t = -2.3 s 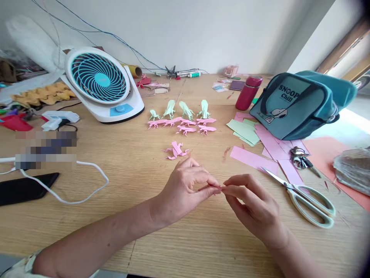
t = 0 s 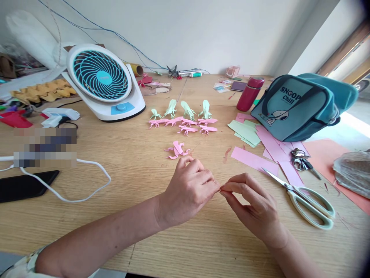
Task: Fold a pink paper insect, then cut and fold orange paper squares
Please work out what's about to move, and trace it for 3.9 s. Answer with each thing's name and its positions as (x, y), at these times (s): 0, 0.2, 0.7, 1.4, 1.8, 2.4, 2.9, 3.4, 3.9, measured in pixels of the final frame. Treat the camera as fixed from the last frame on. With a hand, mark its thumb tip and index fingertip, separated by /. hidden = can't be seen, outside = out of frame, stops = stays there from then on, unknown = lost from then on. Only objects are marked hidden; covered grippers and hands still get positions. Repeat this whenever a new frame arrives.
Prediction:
pink folded paper insect: hidden hidden hidden hidden hidden (226, 191) (209, 195) (207, 196) (213, 191)
left hand: (216, 184)/(216, 189) (216, 186)/(215, 191) (216, 193)/(214, 202) (225, 195)/(220, 196) (225, 199)/(221, 200) (226, 193)/(220, 196) (220, 179)/(221, 182) (219, 181)/(216, 183) (214, 166)/(220, 169)
right hand: (227, 192)/(223, 192) (226, 193)/(223, 194) (227, 197)/(224, 201) (228, 199)/(227, 200) (229, 200)/(226, 203) (234, 200)/(231, 193) (212, 188)/(214, 193) (210, 187)/(215, 195) (215, 184)/(215, 188)

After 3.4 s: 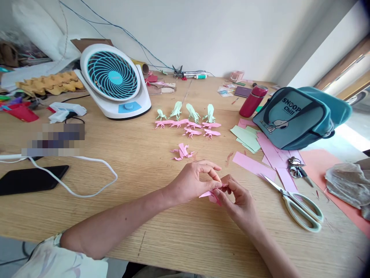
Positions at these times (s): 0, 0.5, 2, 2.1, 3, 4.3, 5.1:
pink folded paper insect: (212, 197) (217, 193) (222, 185) (219, 182) (216, 177) (223, 183) (222, 183)
left hand: (224, 185)/(221, 186) (220, 171)/(225, 174) (227, 187)/(224, 186) (223, 180)/(220, 180) (224, 178)/(217, 180) (230, 190)/(215, 185) (230, 187)/(218, 187)
right hand: (215, 189)/(219, 197) (220, 187)/(219, 190) (227, 184)/(218, 184) (231, 179)/(218, 181) (215, 190)/(216, 196) (227, 187)/(225, 185) (227, 185)/(227, 185)

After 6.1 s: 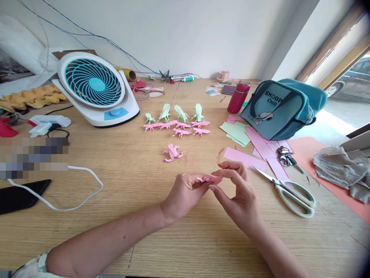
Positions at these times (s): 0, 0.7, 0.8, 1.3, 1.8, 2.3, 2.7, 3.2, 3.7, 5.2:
pink folded paper insect: (208, 180) (212, 187) (211, 188) (208, 191) (207, 192) (206, 193) (207, 194) (216, 182) (211, 176) (207, 184)
left hand: (217, 185)/(221, 180) (215, 189)/(218, 167) (214, 189)/(217, 167) (213, 192)/(218, 167) (215, 193)/(219, 169) (213, 195)/(220, 175) (212, 196)/(220, 171) (219, 184)/(216, 170) (216, 181)/(212, 183) (218, 180)/(216, 185)
right hand: (213, 183)/(214, 177) (212, 185)/(208, 189) (212, 185)/(208, 189) (212, 188)/(207, 190) (209, 189)/(207, 192) (211, 191)/(210, 195) (210, 194)/(208, 199) (237, 171)/(228, 162) (214, 181)/(214, 180) (217, 179)/(216, 180)

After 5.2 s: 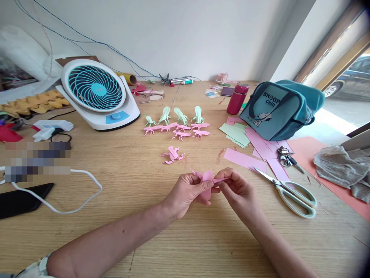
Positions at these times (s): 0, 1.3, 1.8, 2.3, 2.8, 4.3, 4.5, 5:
pink folded paper insect: (207, 185) (204, 177) (205, 177) (204, 179) (206, 180) (204, 183) (203, 180) (202, 178)
right hand: (217, 180)/(216, 181) (220, 182)/(215, 181) (218, 179)/(216, 183) (218, 180)/(219, 186) (219, 183)/(220, 189) (214, 184)/(216, 193) (214, 184)/(217, 194) (212, 184)/(217, 190)

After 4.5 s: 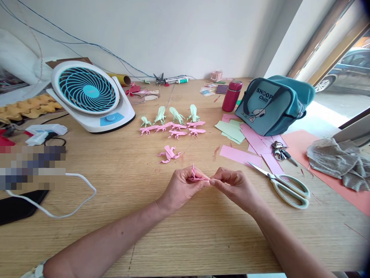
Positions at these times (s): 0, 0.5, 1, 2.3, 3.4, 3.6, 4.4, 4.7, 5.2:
pink folded paper insect: (198, 178) (197, 176) (195, 175) (199, 179) (201, 181) (200, 185) (205, 179) (208, 182) (208, 185)
left hand: (213, 183)/(208, 184) (214, 181)/(209, 182) (210, 177)/(206, 182) (206, 173)/(202, 178) (206, 176)/(205, 160) (209, 175)/(206, 178) (207, 179)/(211, 183) (207, 180)/(211, 184) (209, 184)/(213, 188)
right hand: (209, 180)/(213, 190) (208, 180)/(212, 187) (208, 182)/(211, 188) (214, 174)/(217, 181) (203, 183)/(206, 181) (201, 184)/(203, 184) (211, 176)/(213, 175) (211, 180)/(211, 176) (211, 182)/(209, 171)

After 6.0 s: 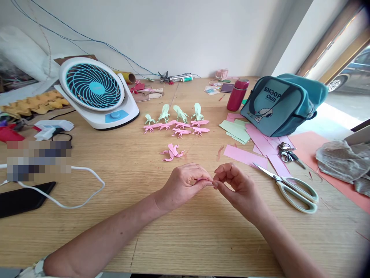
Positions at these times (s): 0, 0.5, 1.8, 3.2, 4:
pink folded paper insect: (209, 182) (203, 186) (206, 194) stops
left hand: (211, 181)/(214, 185) (214, 182)/(216, 182) (217, 183)/(212, 186) (224, 184)/(218, 185) (226, 188)/(216, 188)
right hand: (214, 182)/(216, 176) (218, 178)/(218, 168) (216, 183)/(215, 185) (220, 184)/(218, 186) (221, 187)/(219, 187)

